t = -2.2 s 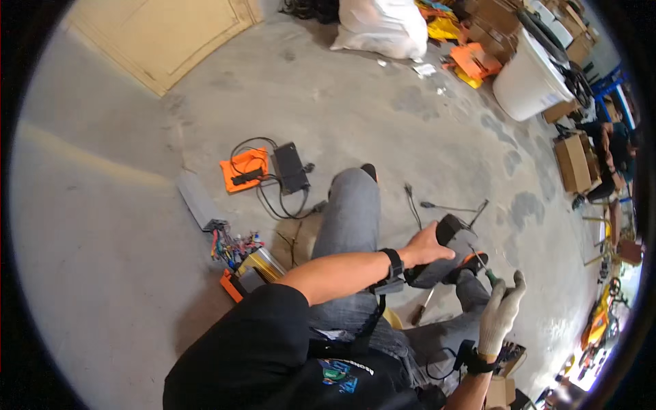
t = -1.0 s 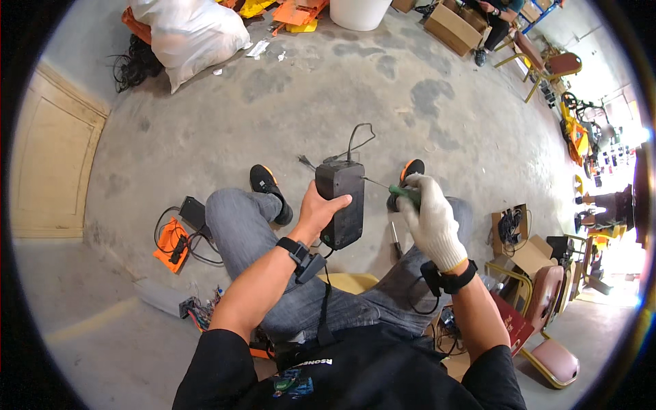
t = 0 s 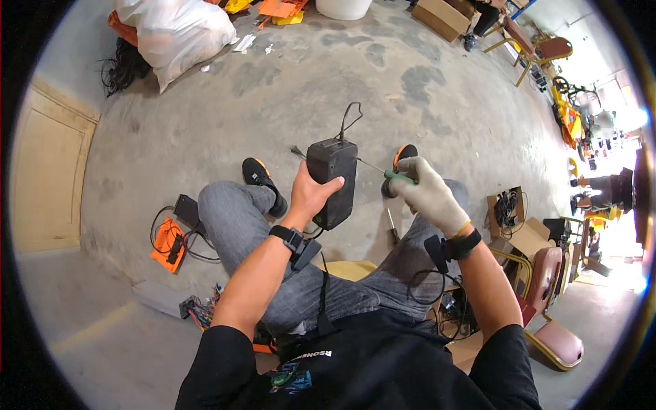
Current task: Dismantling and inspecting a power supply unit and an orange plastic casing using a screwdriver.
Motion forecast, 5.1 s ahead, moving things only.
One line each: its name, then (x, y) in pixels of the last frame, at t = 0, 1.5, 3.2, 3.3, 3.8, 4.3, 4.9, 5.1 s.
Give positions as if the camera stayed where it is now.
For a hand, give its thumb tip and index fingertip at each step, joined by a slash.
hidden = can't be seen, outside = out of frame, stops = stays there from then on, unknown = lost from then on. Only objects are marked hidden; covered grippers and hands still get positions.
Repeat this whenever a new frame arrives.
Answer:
green-handled screwdriver: (388, 174) (378, 189) (381, 185) stops
left hand: (341, 179)/(323, 161) (337, 193)/(323, 175) (338, 188)/(322, 171) (338, 189)/(323, 171) (338, 187)/(322, 167) stops
right hand: (398, 181)/(403, 174) (389, 203)/(388, 193) (387, 198)/(391, 179) (388, 199)/(389, 182) (388, 200)/(391, 188) (387, 193)/(392, 190) (389, 197)/(394, 191) (397, 201)/(393, 185)

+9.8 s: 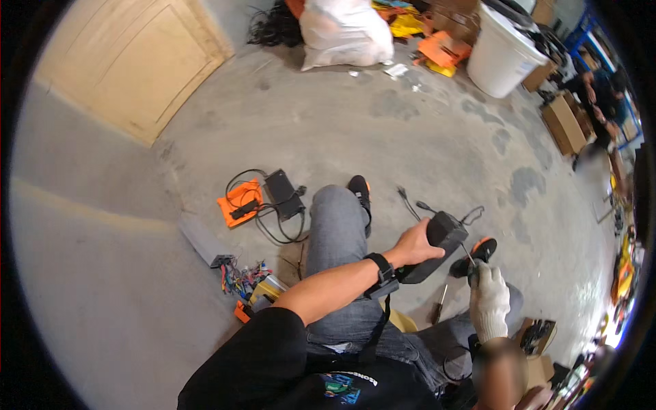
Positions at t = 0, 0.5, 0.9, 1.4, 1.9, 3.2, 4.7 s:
black power supply unit: (434, 247) (430, 248) (424, 245) (431, 245) (438, 244) (443, 220) (435, 281)
green-handled screwdriver: (474, 266) (472, 266) (467, 264) (501, 263) (463, 274) (464, 276) (462, 269)
left hand: (441, 252)/(433, 225) (438, 252)/(432, 227) (431, 250)/(429, 224) (437, 238)/(434, 223) (438, 226)/(441, 221) (444, 232)/(441, 224) (428, 277)/(433, 245)
right hand: (478, 276)/(481, 265) (473, 283)/(476, 268) (467, 272)/(470, 272) (491, 274)/(487, 274) (451, 273)/(446, 267) (472, 260)/(455, 266) (446, 294)/(457, 270)

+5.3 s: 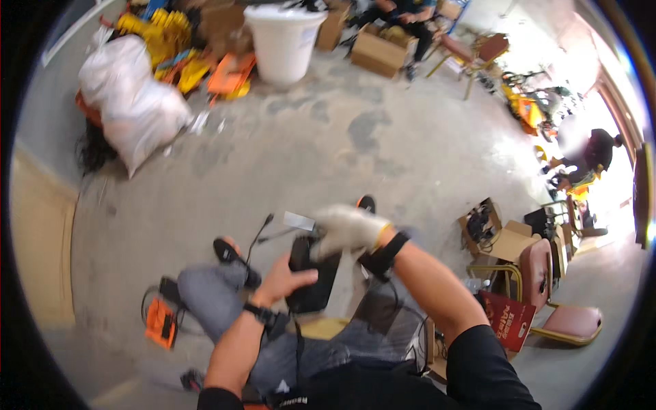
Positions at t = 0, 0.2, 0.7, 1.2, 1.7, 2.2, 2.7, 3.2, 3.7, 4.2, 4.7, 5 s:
black power supply unit: (314, 273) (264, 247) (244, 252) (256, 268) (258, 276) (258, 274) (260, 281) (260, 276) (278, 256) (306, 259) stops
green-handled screwdriver: (316, 225) (346, 169) (347, 216) (325, 239) (324, 241) (338, 241) (348, 246) (346, 244) (330, 210) (326, 228) stops
left hand: (317, 274)/(313, 255) (262, 244)/(258, 228) (234, 250)/(229, 239) (253, 266)/(243, 270) (257, 274)/(242, 279) (257, 272)/(243, 278) (254, 280)/(239, 282) (256, 274)/(242, 278) (274, 251)/(266, 249) (302, 246)/(303, 240) (315, 250)/(311, 238) (315, 253)/(302, 238)
right hand: (321, 252)/(316, 227) (340, 180)/(334, 180) (336, 216)/(339, 222) (319, 240)/(325, 239) (321, 241)/(325, 238) (333, 242)/(338, 240) (339, 245)/(346, 252) (337, 246)/(343, 254) (319, 206)/(320, 209) (304, 233)/(305, 232) (304, 236)/(306, 232) (306, 238)/(306, 233)

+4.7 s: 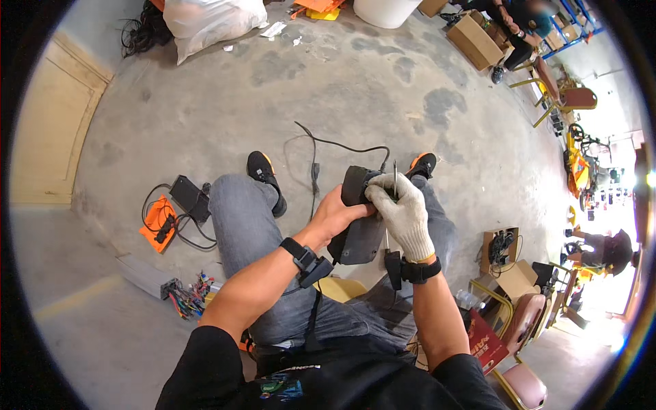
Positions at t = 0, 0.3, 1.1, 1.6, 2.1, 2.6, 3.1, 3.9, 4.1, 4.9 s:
black power supply unit: (361, 216) (361, 214) (351, 221) (351, 218) (352, 212) (352, 204) stops
green-handled screwdriver: (396, 195) (399, 194) (390, 208) (388, 208) (391, 222) (412, 212) (392, 218) stops
left hand: (372, 208)/(370, 192) (370, 211)/(359, 188) (363, 220)/(349, 189) (366, 213)/(354, 187) (363, 201)/(357, 180) (362, 196)/(350, 176) stops
right hand: (373, 191)/(374, 186) (373, 193)/(374, 188) (366, 208)/(373, 208) (361, 208)/(370, 211) (382, 209)/(381, 199) (418, 233)/(418, 207) (405, 240)/(403, 216) stops

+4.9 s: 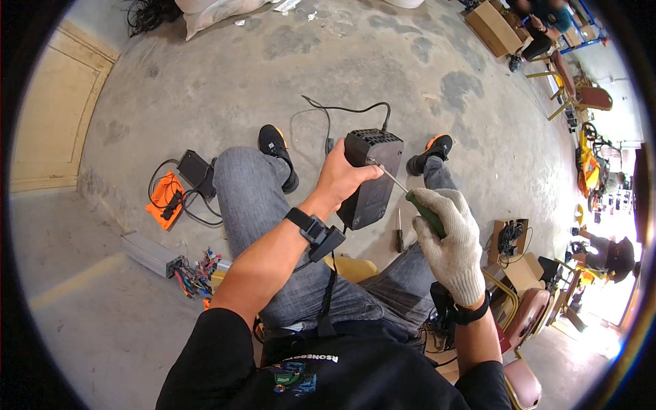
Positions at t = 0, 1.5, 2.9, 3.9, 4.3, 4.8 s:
left hand: (380, 169)/(370, 146) (375, 171)/(361, 148) (374, 169)/(355, 149) stops
right hand: (422, 220)/(422, 194) (429, 211)/(448, 181) (428, 208)/(446, 182) (427, 209)/(446, 185) (427, 208)/(446, 182) (424, 205)/(444, 180)

